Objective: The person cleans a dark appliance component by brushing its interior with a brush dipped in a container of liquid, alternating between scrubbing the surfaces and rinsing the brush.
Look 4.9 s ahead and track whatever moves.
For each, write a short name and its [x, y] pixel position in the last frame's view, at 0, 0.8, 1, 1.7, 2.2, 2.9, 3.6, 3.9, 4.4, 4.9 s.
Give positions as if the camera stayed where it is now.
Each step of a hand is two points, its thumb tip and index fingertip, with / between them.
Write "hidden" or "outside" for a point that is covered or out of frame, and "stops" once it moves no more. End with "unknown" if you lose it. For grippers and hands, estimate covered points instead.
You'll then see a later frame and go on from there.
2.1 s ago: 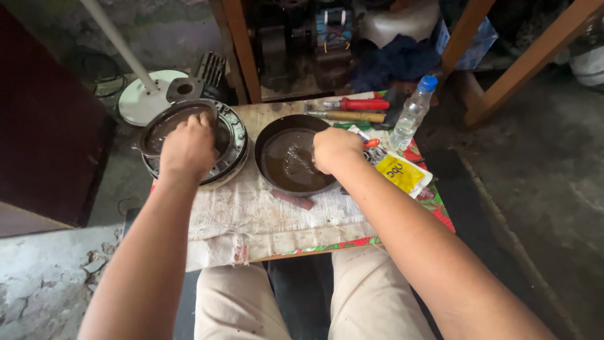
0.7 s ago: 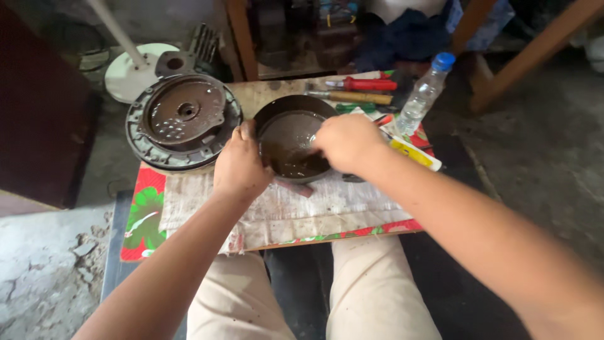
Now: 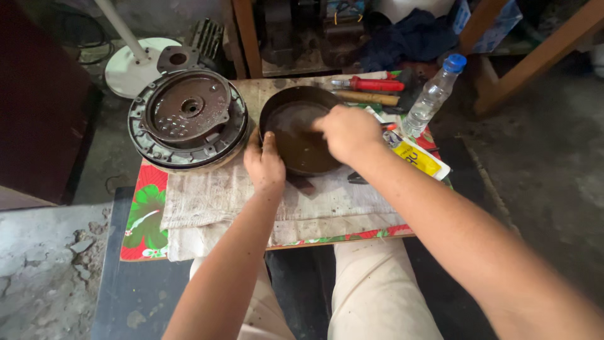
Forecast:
orange-handled paintbrush: [347, 134] [357, 125] [339, 146] [360, 140] [349, 107] [351, 132] [351, 126] [354, 147] [327, 154] [325, 130]
right hand: [331, 133]/[317, 131] [332, 120]/[331, 123] [325, 162]/[318, 163] [342, 153]/[335, 153] [332, 115]/[331, 115] [331, 151]/[325, 152] [352, 138]/[337, 129] [361, 160]/[338, 153] [332, 157]/[312, 154] [330, 135]/[323, 137]

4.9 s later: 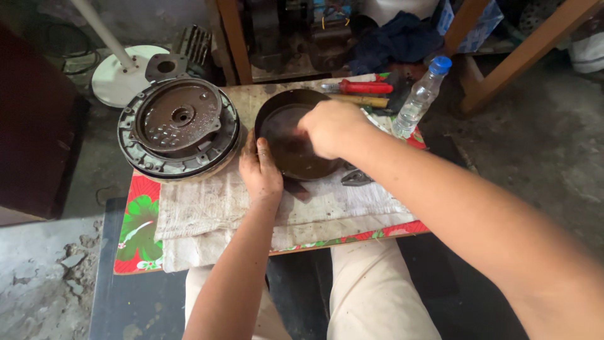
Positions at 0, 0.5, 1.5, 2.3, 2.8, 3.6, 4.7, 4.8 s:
orange-handled paintbrush: [316, 130] [292, 135] [300, 137] [304, 121] [308, 88] [318, 96] [300, 124] [291, 129]
right hand: [321, 136]/[315, 138] [287, 138]/[273, 125] [291, 127]/[283, 129] [308, 126]/[297, 111] [306, 86]/[308, 76] [324, 113]/[316, 93] [315, 126]/[300, 121] [313, 144]/[300, 139]

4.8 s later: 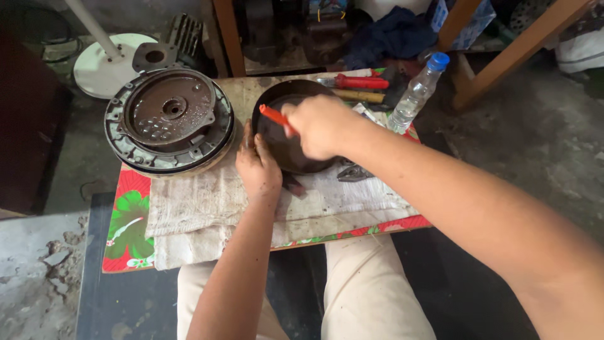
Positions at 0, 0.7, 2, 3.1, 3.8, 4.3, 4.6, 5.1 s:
orange-handled paintbrush: [287, 125] [304, 84] [309, 81] [291, 86] [324, 122] [309, 93] [298, 89] [297, 89]
right hand: [310, 140]/[296, 135] [314, 97]/[301, 90] [317, 90]/[312, 90] [292, 99]/[285, 97] [311, 132]/[318, 127] [315, 101]/[304, 97] [311, 98]/[303, 98] [306, 90]/[295, 92]

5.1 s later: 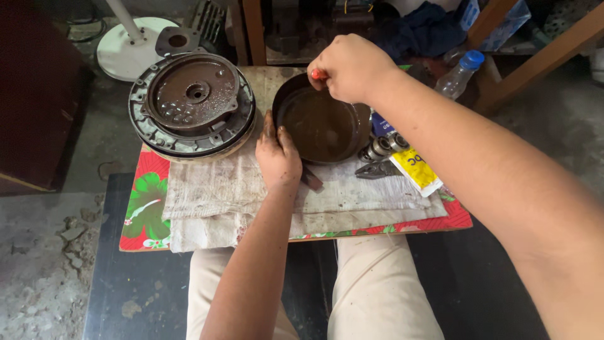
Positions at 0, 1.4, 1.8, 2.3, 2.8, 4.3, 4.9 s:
orange-handled paintbrush: [325, 79] [325, 65] [316, 64] [297, 72] [330, 64] [334, 59] [343, 94]
right hand: [334, 81]/[323, 82] [335, 75]/[336, 69] [324, 78]/[311, 77] [305, 82]/[294, 83] [348, 88]/[347, 77] [340, 70]/[339, 68] [343, 109]/[338, 109]

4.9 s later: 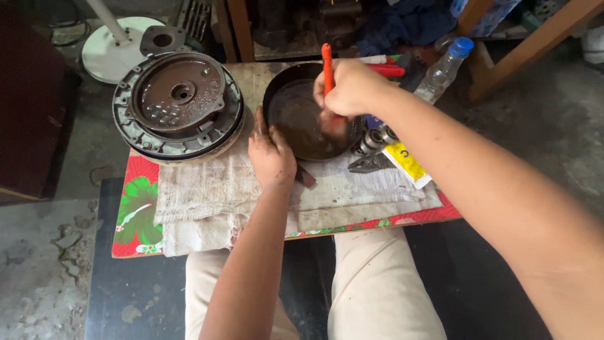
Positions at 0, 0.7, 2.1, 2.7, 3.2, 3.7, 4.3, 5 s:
orange-handled paintbrush: [329, 91] [344, 102] [331, 95] [317, 93] [331, 98] [315, 102] [307, 92] [303, 87]
right hand: [330, 105]/[325, 106] [330, 120]/[332, 108] [314, 102]/[326, 97] [319, 102]/[328, 101] [323, 127]/[328, 115] [318, 128]/[316, 117] [298, 105]/[300, 98] [281, 92]/[297, 81]

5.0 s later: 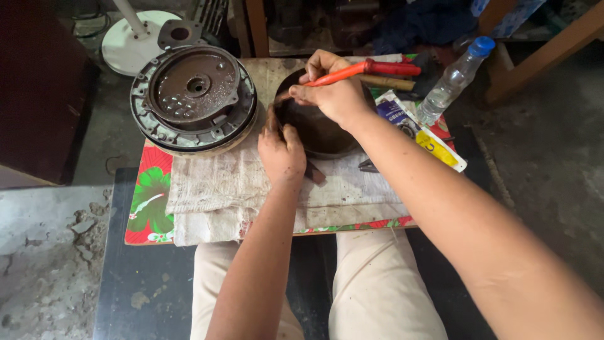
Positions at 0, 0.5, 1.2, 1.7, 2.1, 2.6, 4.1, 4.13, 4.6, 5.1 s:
orange-handled paintbrush: [316, 84] [350, 73] [361, 57] [340, 65] [337, 63] [332, 70] [343, 64] [342, 62] [336, 72] [337, 62]
right hand: [293, 88]/[310, 78] [340, 75]/[345, 60] [369, 81]/[371, 82] [358, 81]/[359, 83] [352, 77]/[352, 70] [350, 88]/[354, 92] [356, 81]/[361, 87] [350, 75]/[351, 79] [348, 96]/[354, 99] [346, 73]/[351, 66]

